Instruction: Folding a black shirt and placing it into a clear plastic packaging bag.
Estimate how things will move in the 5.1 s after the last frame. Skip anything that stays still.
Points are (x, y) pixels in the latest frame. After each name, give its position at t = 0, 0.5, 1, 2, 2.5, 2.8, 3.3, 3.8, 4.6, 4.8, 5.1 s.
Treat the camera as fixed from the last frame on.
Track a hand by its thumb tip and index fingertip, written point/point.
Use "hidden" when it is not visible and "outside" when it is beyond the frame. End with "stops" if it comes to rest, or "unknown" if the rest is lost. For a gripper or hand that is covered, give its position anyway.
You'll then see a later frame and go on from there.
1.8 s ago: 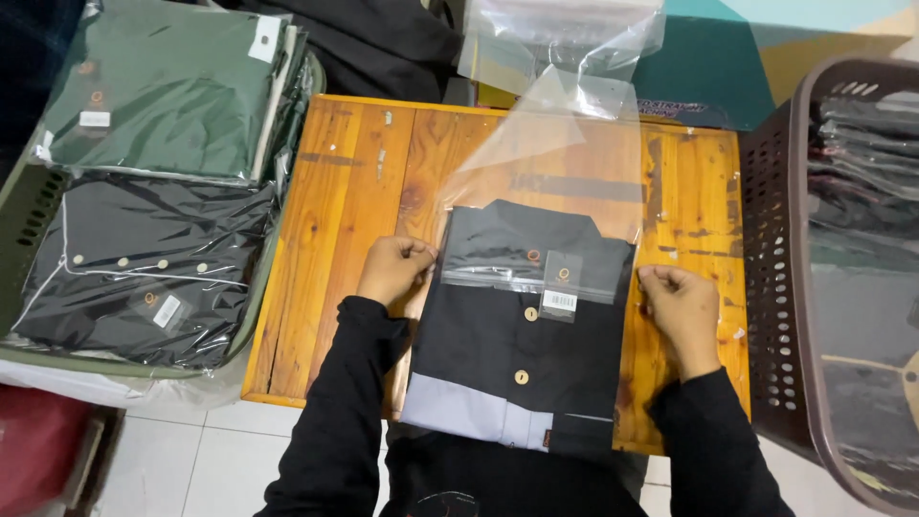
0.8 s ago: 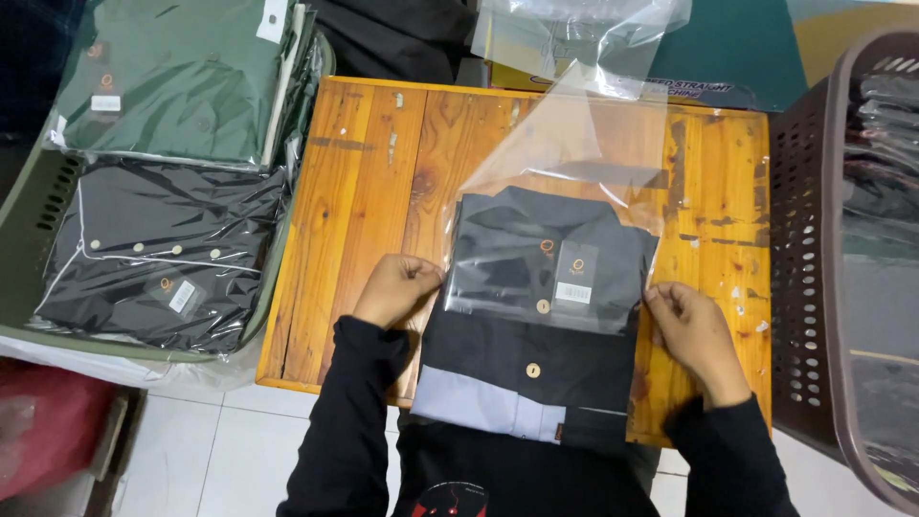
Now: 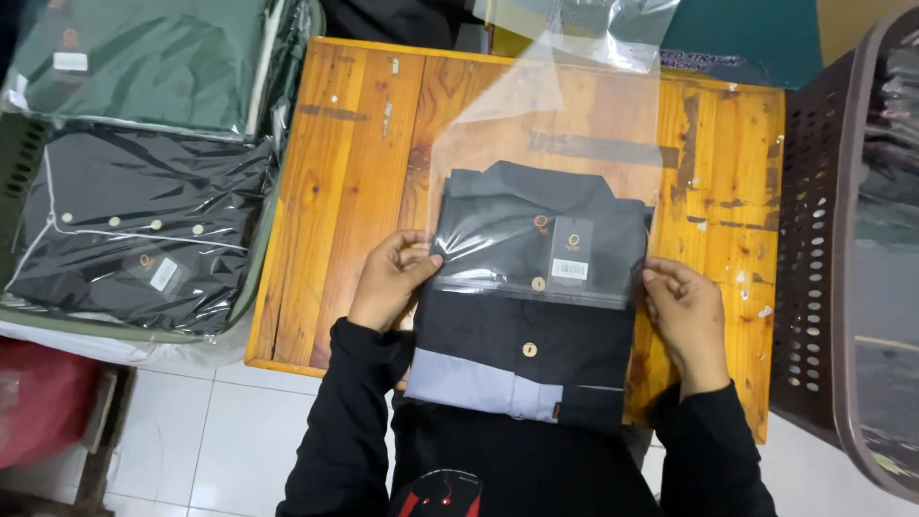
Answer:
folded black shirt with lavender panel: (531, 297) (529, 296) (529, 296) (519, 291) (523, 269) (523, 269) (523, 271) (523, 271) (530, 311) (532, 311) (530, 254)
clear plastic packaging bag: (550, 175) (551, 185) (550, 211) (519, 203) (509, 187) (506, 186) (515, 192) (514, 197) (534, 272) (536, 286) (534, 217)
left hand: (437, 259)/(424, 238) (430, 253)/(437, 256) (408, 298)/(409, 284) (444, 332)/(434, 269) (468, 309)/(453, 271) (461, 332)/(448, 276) (420, 312)/(424, 309) (415, 313)/(420, 315) (414, 382)/(415, 390) (413, 386)/(414, 398) (411, 305)/(420, 316)
right hand: (649, 276)/(647, 264) (640, 291)/(635, 290) (641, 316)/(633, 320) (540, 400)/(546, 325) (497, 375)/(491, 319) (502, 406)/(502, 336) (634, 267)/(636, 266) (624, 273)/(625, 267) (645, 396)/(635, 386) (651, 405)/(640, 396) (654, 320)/(642, 310)

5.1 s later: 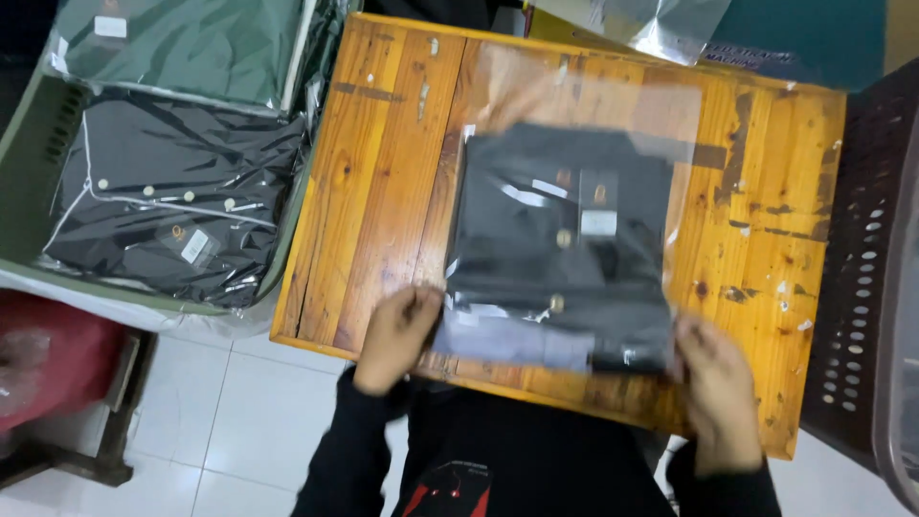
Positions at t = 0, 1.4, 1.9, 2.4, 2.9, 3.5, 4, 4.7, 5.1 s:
folded black shirt with lavender panel: (560, 250) (564, 176) (566, 190) (567, 211) (564, 217) (561, 221) (560, 222) (555, 216) (555, 216)
clear plastic packaging bag: (567, 213) (565, 160) (566, 207) (571, 226) (568, 229) (564, 234) (560, 232) stops
left hand: (436, 295)/(444, 306) (448, 238)/(450, 251) (447, 323)/(441, 343) (521, 287)/(490, 222) (527, 225)/(493, 156) (527, 235)/(495, 174) (529, 181)/(509, 120) (537, 286)/(525, 215) (542, 320)/(511, 251)
right hand: (685, 326)/(672, 314) (696, 256)/(695, 241) (703, 318)/(694, 301) (516, 326)/(522, 260) (563, 240)/(569, 179) (543, 267)/(557, 194) (546, 170)/(553, 110) (586, 246)/(585, 185) (580, 295)/(594, 234)

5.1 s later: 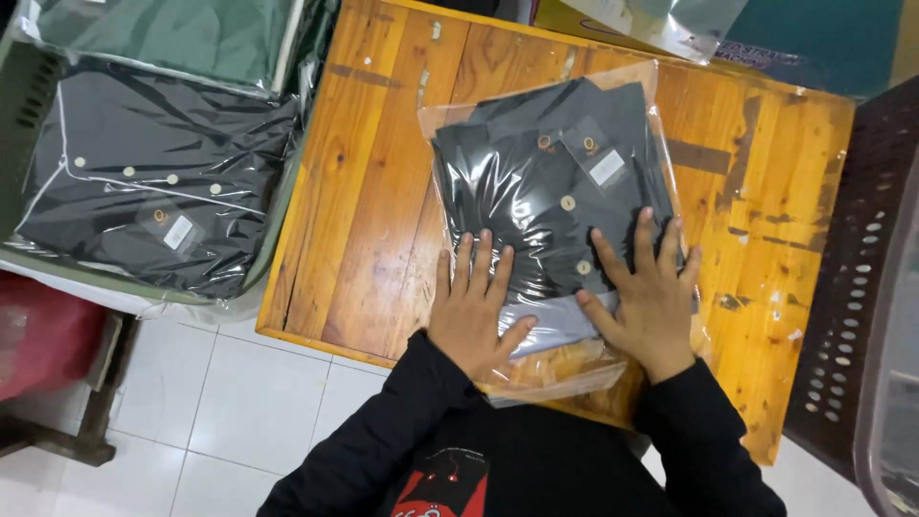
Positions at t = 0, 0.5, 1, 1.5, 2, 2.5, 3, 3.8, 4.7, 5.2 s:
folded black shirt with lavender panel: (560, 215) (556, 221) (714, 150) (590, 169) (578, 167) stops
clear plastic packaging bag: (563, 230) (559, 237) (714, 160) (593, 188) (583, 182) stops
left hand: (537, 320)/(510, 248) (520, 328)/(503, 264) (544, 297)/(559, 249) (468, 258)/(438, 202) (552, 339)/(565, 274) (512, 373)/(539, 335) (502, 364)/(533, 331) stops
right hand: (578, 296)/(595, 235) (651, 263)/(681, 235) (825, 138)/(842, 113) (523, 304)/(522, 265) (680, 215)/(714, 165) (536, 368)/(534, 348) (532, 368)/(532, 345) (543, 360)/(538, 349) (537, 362)/(534, 344) (542, 358)/(542, 356)

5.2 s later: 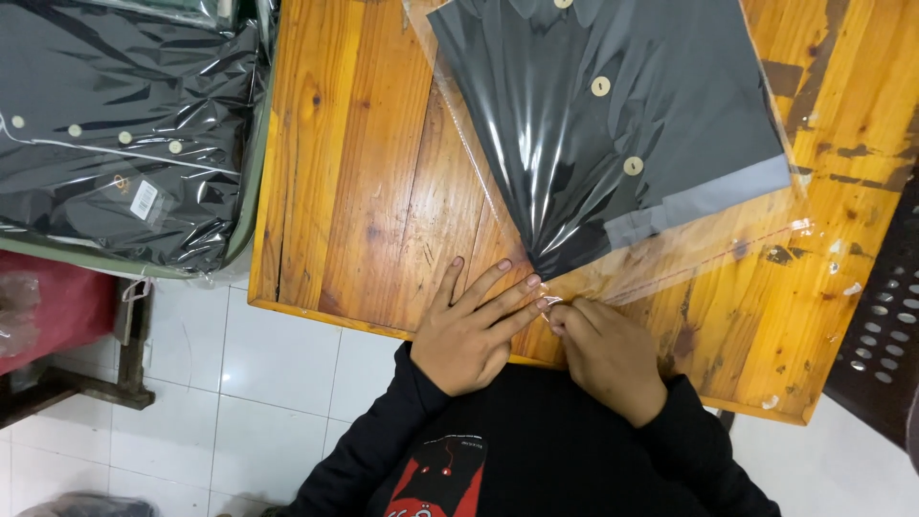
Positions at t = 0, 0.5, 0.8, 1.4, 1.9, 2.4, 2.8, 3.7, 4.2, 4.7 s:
folded black shirt with lavender panel: (607, 103) (604, 102) (606, 112) (603, 116) (570, 131) (563, 142) (567, 138) (564, 141) (571, 135) (573, 137)
clear plastic packaging bag: (612, 121) (610, 120) (610, 129) (608, 136) (567, 155) (561, 164) (565, 156) (562, 150) (564, 155) (567, 158)
thin adhesive backing strip: (675, 270) (660, 332) (681, 310) (750, 317) (830, 352) outside outside hidden hidden hidden
left hand: (508, 332)/(548, 302) (560, 308)/(565, 307) (559, 313)/(557, 318) (531, 332)/(532, 327) (397, 293)/(395, 264) (575, 370)/(575, 366) (606, 374)/(627, 322) (536, 381)/(538, 380) (433, 284)/(435, 285) (422, 284)/(428, 285)
right hand: (556, 326)/(556, 323) (715, 352)/(709, 363) (671, 362)/(675, 333) (796, 339)/(780, 328) outside (652, 292)/(658, 267) (655, 275)/(659, 265) (666, 324)/(677, 303) (699, 290)/(683, 289) (696, 294)/(687, 289)

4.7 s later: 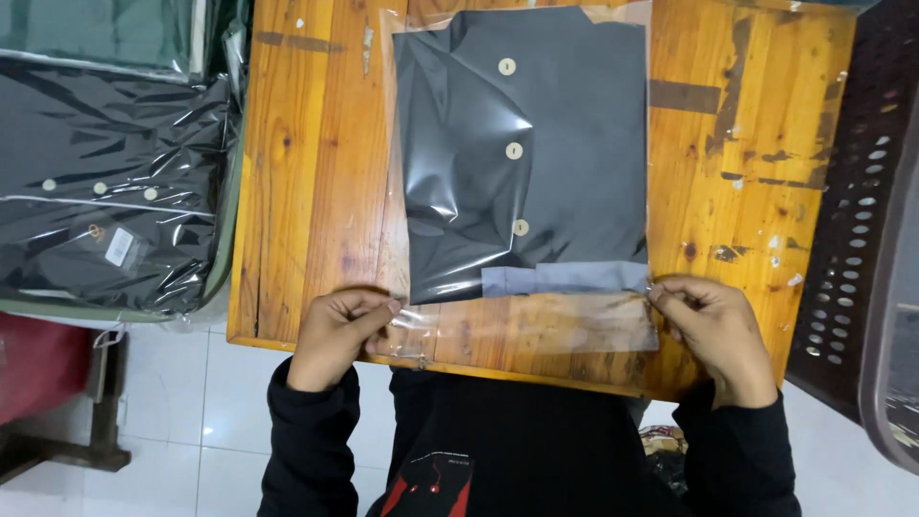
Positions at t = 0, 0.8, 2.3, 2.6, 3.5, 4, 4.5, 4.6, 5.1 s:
folded black shirt with lavender panel: (524, 158) (531, 172) (531, 177) (538, 186) (537, 182) (539, 183) (541, 183) (538, 171) (541, 182)
left hand: (397, 305)/(404, 306) (390, 332)/(411, 313) (408, 325)/(409, 314) (407, 322)/(410, 315) (400, 300)/(409, 305) (415, 292)/(388, 276) (499, 274)/(489, 213) (482, 265)/(467, 204) (507, 241)/(454, 175)
right hand: (656, 294)/(648, 291) (668, 314)/(647, 301) (652, 322)/(652, 329) (653, 317)/(645, 317) (658, 299)/(655, 308) (653, 293)/(673, 284) (587, 264)/(596, 207) (582, 261)/(594, 204) (584, 238)/(599, 169)

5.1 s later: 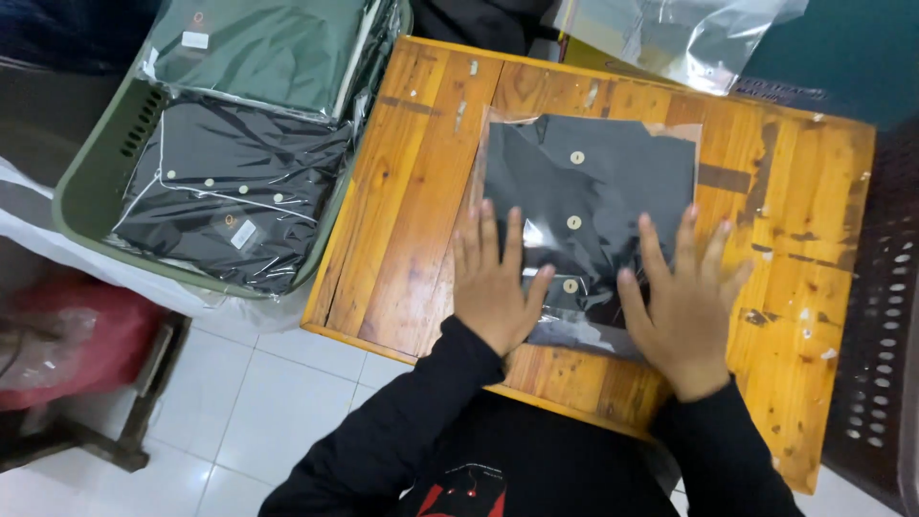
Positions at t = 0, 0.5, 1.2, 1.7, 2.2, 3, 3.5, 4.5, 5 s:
folded black shirt with lavender panel: (586, 233) (586, 233) (586, 233) (586, 233) (586, 233) (586, 233) (581, 228) (690, 238) (589, 244)
clear plastic packaging bag: (586, 231) (586, 231) (586, 231) (586, 231) (586, 231) (586, 231) (581, 226) (691, 238) (589, 241)
left hand: (554, 268)/(516, 210) (578, 161)/(570, 114) (579, 156)/(561, 113) (577, 156)/(560, 115) (519, 141)/(505, 105) (583, 254)/(573, 199) (490, 236)/(464, 208) (491, 259)/(466, 195) (517, 303)/(516, 271)
right hand: (620, 272)/(637, 218) (616, 162)/(622, 113) (607, 157)/(614, 116) (606, 157)/(610, 120) (643, 156)/(661, 120) (597, 260)/(604, 214) (583, 354)/(587, 286) (876, 276)/(895, 296) (583, 293)/(595, 239)

